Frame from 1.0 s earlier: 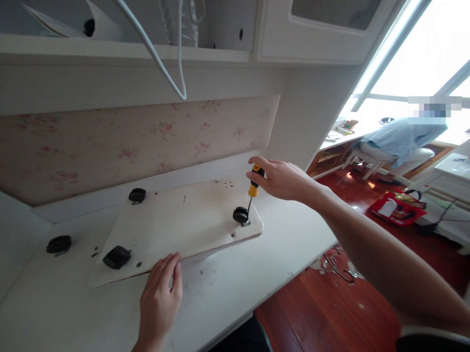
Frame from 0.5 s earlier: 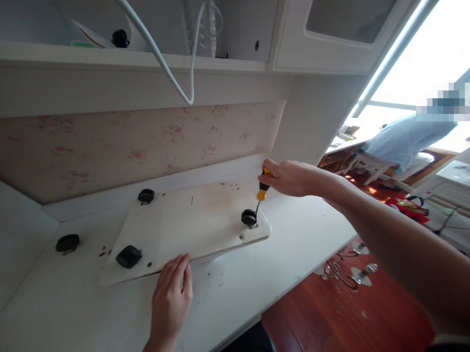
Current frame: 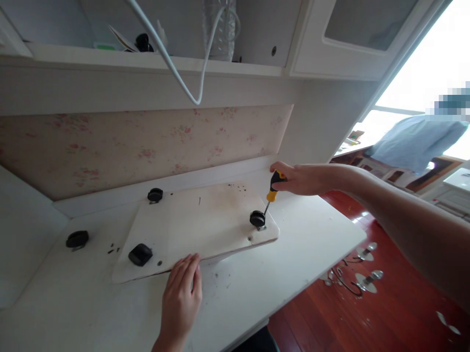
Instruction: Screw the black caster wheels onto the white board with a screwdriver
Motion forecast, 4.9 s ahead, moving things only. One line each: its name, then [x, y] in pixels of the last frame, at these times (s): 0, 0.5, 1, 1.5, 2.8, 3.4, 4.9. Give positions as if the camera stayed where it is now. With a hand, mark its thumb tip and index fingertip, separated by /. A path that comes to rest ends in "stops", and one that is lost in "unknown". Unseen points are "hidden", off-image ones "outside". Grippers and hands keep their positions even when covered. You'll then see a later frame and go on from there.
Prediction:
right hand: [271, 184]/[276, 179] [271, 186]/[281, 184] [275, 187]/[287, 187] [274, 185]/[281, 184] [273, 183]/[282, 181] [271, 183]/[280, 183] [271, 185]/[271, 182]

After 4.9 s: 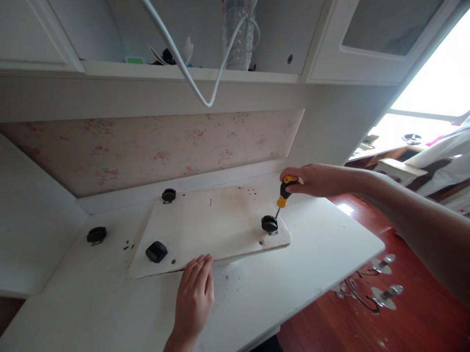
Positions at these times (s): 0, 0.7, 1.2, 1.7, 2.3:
right hand: [285, 189]/[284, 186] [280, 185]/[288, 183] [276, 187]/[275, 180] [274, 186]/[272, 179] [276, 186]/[272, 175]

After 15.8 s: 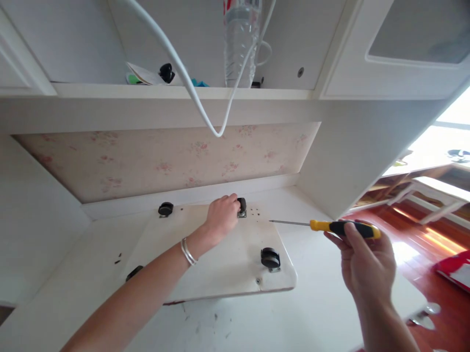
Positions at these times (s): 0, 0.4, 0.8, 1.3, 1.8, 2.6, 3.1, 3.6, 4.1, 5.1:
yellow and black screwdriver: [326, 226] [302, 208] [288, 200] [281, 199] [278, 198] [277, 197] [271, 195] [266, 191] stops
black caster wheel: [242, 206] [257, 206] [258, 206] [258, 206] [259, 205] [259, 205] stops
left hand: [236, 207]/[236, 212] [256, 210]/[255, 209] [256, 209]/[255, 210] [256, 210]/[256, 209] [257, 210]/[256, 208] [256, 209]/[256, 208] [256, 209]/[255, 208] [256, 210]/[255, 207] [257, 211]/[255, 206] [245, 215]/[251, 213]
right hand: [348, 224]/[356, 223] [315, 203]/[323, 200] [296, 193]/[302, 188] [285, 191]/[291, 185] [283, 189]/[288, 182] [281, 189]/[285, 182] [274, 187]/[274, 176] [266, 179]/[263, 170] [265, 174]/[266, 175] [260, 179]/[262, 174]

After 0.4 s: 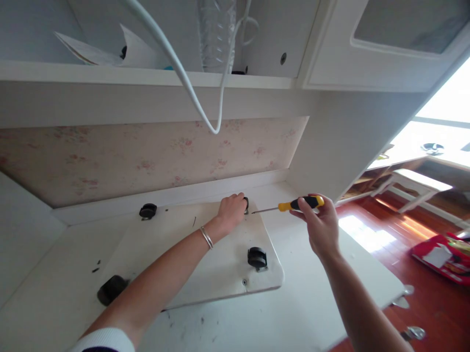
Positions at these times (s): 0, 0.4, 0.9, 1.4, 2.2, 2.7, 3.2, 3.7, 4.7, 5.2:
yellow and black screwdriver: [288, 206] [274, 198] [267, 197] [264, 196] [262, 195] [257, 193] [252, 189] [251, 189] [249, 191] [245, 192]
left hand: [243, 208]/[242, 207] [243, 207]/[242, 209] [243, 208]/[243, 207] [244, 209]/[243, 206] [243, 208]/[243, 207] [243, 208]/[242, 206] [243, 208]/[242, 205] [245, 209]/[243, 205] [230, 215]/[236, 212] [178, 285]/[187, 280]
right hand: [300, 201]/[308, 197] [281, 190]/[288, 185] [271, 188]/[277, 182] [268, 187]/[274, 180] [266, 187]/[271, 180] [260, 185]/[260, 173] [251, 177]/[248, 167] [251, 172]/[252, 172] [245, 177]/[248, 171] [234, 177]/[242, 169]

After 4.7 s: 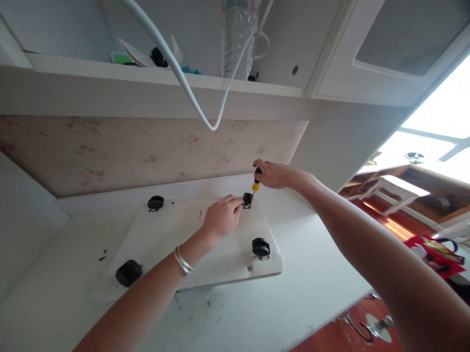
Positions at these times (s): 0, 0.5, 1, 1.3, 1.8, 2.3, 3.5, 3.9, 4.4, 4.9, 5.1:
yellow and black screwdriver: [256, 186] [252, 187] [253, 187] [254, 188] [257, 189] [256, 190] [272, 194] [270, 194] stops
left hand: [238, 207]/[243, 205] [192, 266]/[199, 263] [192, 270]/[200, 268] [193, 272]/[200, 272] [195, 271]/[202, 270] [195, 272]/[202, 272] [243, 214]/[244, 220] [244, 214]/[245, 219] [245, 219]/[243, 218] stops
right hand: [253, 173]/[254, 168] [243, 173]/[248, 166] [243, 173]/[252, 166] [249, 177]/[255, 171] [251, 179]/[260, 172] [253, 184]/[258, 174] [279, 182]/[284, 188] [278, 182]/[281, 188] [278, 184]/[282, 189] [274, 184]/[279, 189] [274, 184]/[278, 189]

